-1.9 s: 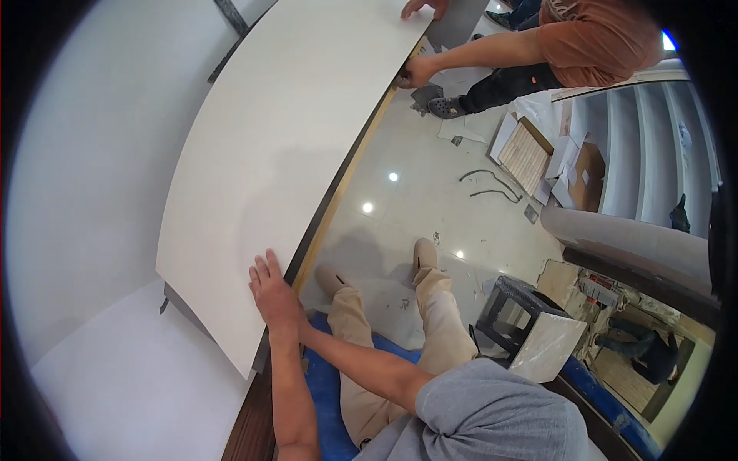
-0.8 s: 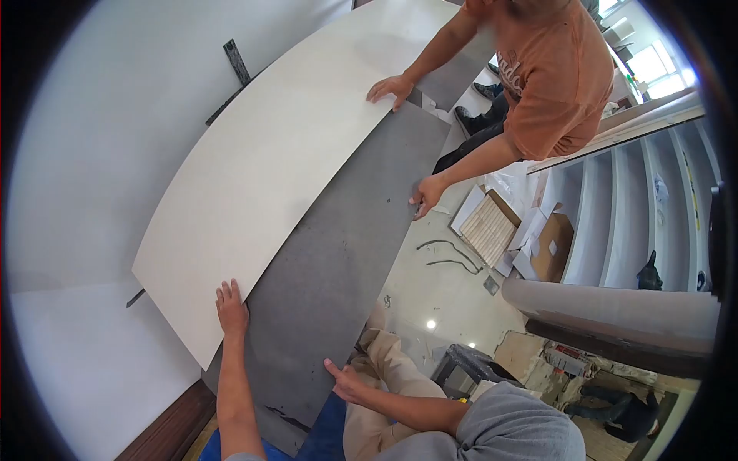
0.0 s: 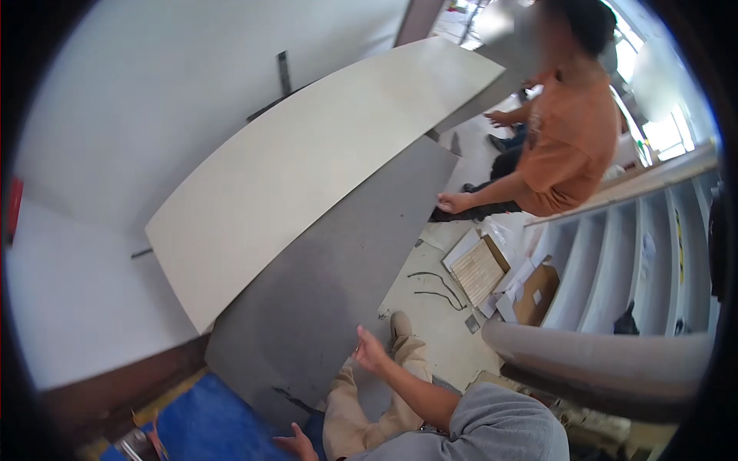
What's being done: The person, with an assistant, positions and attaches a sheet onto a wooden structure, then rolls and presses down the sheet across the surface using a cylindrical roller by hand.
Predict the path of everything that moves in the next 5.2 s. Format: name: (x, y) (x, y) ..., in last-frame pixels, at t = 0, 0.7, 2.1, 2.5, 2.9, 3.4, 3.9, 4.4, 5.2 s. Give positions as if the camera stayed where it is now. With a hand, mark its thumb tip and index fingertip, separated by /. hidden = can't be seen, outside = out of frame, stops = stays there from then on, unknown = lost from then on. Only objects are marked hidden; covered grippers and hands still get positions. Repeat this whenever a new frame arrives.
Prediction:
thin gray laminate sheet: (327, 272) (332, 281) (408, 324) (387, 360) (408, 256) (272, 53) (283, 57) (285, 74) (300, 114)
left hand: (293, 423)/(278, 434) (315, 374)/(325, 369) outside/(380, 457) outside outside (109, 169)/(118, 166) (190, 84)/(195, 86) (207, 103)/(209, 107) (228, 136)/(234, 140)
right hand: (360, 326)/(350, 327) (380, 291)/(382, 291) (479, 292)/(473, 293) (491, 266)/(483, 268) (560, 178)/(544, 186) outside/(390, 0) outside/(349, 4) (322, 21)/(324, 24) (321, 76)/(340, 75)

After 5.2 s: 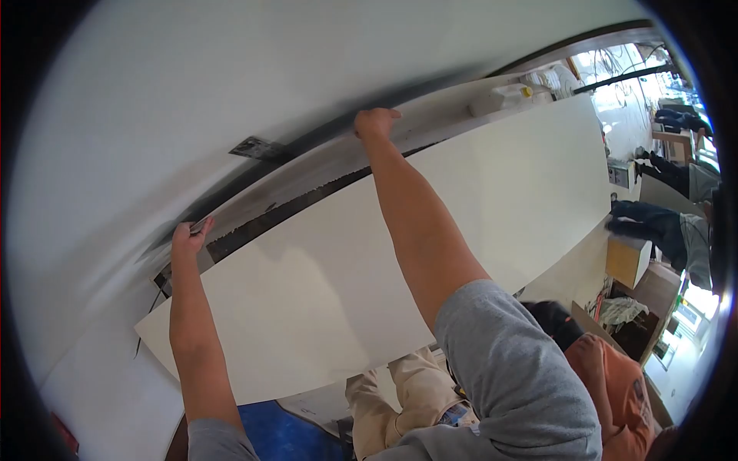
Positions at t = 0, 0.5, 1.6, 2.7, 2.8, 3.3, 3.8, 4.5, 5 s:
thin gray laminate sheet: (311, 168) (306, 162) (337, 109) stops
taped gray and red cylindrical roller: hidden hidden hidden (583, 147) (583, 147) (583, 147) (583, 147) (627, 155) (652, 210)
left hand: (193, 221)/(204, 218) (192, 201)/(201, 197) (358, 415)/(356, 407) (586, 307)/(575, 314) (604, 294)/(593, 299) (619, 222)/(615, 219) (593, 161)/(596, 149) (638, 166)/(627, 169) (625, 192)/(613, 195)
right hand: (361, 115)/(400, 117) (342, 108)/(370, 101) (422, 366)/(420, 358) (566, 344)/(562, 345) (579, 330)/(576, 328) (610, 276)/(606, 277) (618, 224)/(614, 224) (631, 192)/(620, 191) (662, 212)/(656, 208)

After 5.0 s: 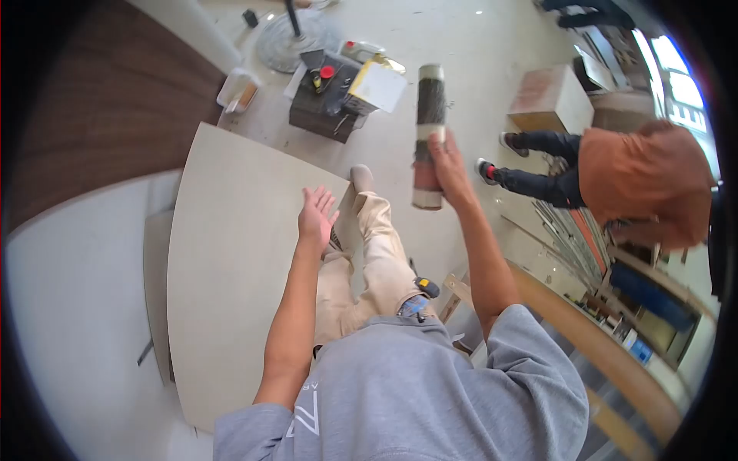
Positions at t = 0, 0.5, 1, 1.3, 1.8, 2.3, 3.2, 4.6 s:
taped gray and red cylindrical roller: (430, 135) (491, 315) (376, 287) (310, 276) (228, 146) (228, 217) (262, 271) (197, 271)
left hand: (312, 191)/(325, 190) (512, 101)/(522, 93) (356, 274)/(371, 274) (250, 286)/(233, 281) (229, 286)/(213, 285) (230, 287)/(214, 285) (226, 287)/(213, 284) (229, 321)/(216, 320)
right hand: (433, 136)/(435, 126) (489, 312)/(494, 306) (377, 314)/(385, 290) (317, 297)/(302, 282) (226, 175)/(215, 162) (238, 215)/(225, 209) (263, 264)/(264, 248) (201, 292)/(185, 291)

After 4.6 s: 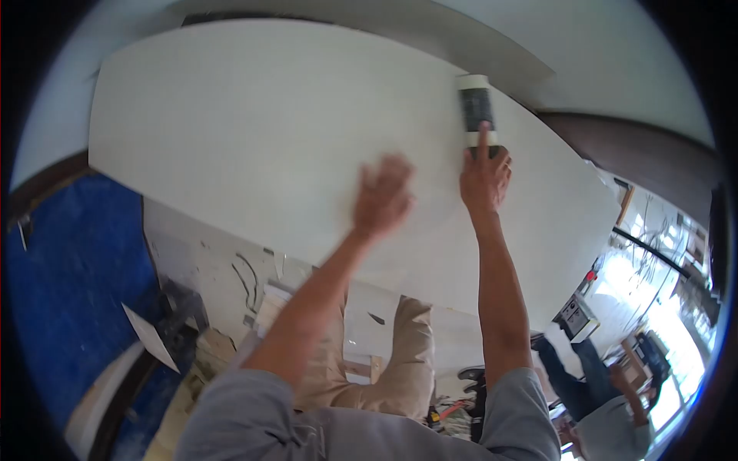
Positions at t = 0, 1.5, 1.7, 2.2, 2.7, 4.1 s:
taped gray and red cylindrical roller: (481, 138) (508, 266) (534, 260) (532, 258) stops
left hand: (411, 195)/(410, 165) (381, 199)/(375, 173) (466, 264)/(486, 248) (482, 266)/(501, 249) unknown
right hand: (479, 162)/(493, 135) (503, 279)/(523, 270) (536, 291)/(558, 289) (509, 318)/(505, 313) (506, 316)/(501, 315) (537, 259)/(561, 251)

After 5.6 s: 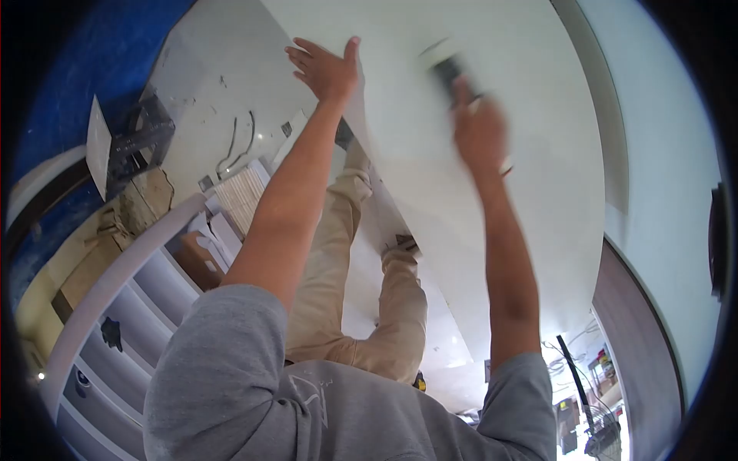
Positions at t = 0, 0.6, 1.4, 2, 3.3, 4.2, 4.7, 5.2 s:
taped gray and red cylindrical roller: (470, 109) outside (445, 56) (577, 143) outside (561, 7) (578, 16) outside
left hand: (350, 43)/(303, 40) (299, 47)/(315, 50) outside outside outside outside unknown
right hand: (462, 124)/(460, 96) outside (429, 37)/(442, 13) (577, 113)/(589, 120) outside outside outside outside

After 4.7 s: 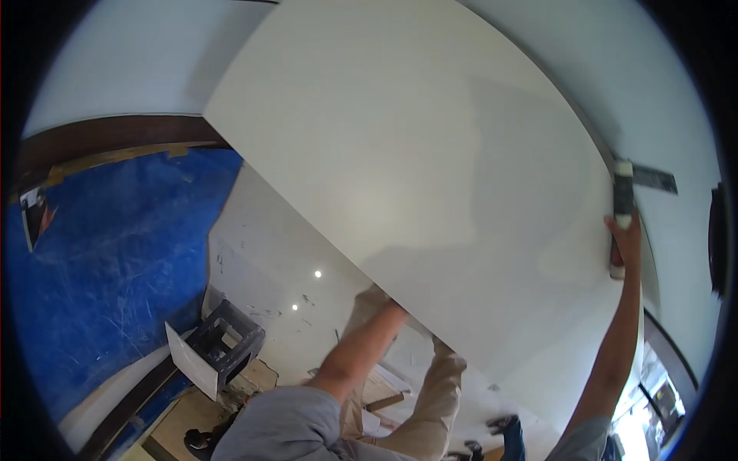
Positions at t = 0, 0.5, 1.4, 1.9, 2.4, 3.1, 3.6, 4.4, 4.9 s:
taped gray and red cylindrical roller: (623, 220) (591, 227) (472, 141) (576, 258) (566, 290) (280, 102) (302, 10) (308, 122) (250, 149)
right hand: (608, 218)/(623, 204) (573, 229)/(598, 208) (457, 134)/(482, 111) (579, 233)/(588, 243) (569, 268)/(584, 287) (285, 105)/(267, 83) (295, 15)/outside (301, 129)/(306, 100) (244, 154)/(245, 125)

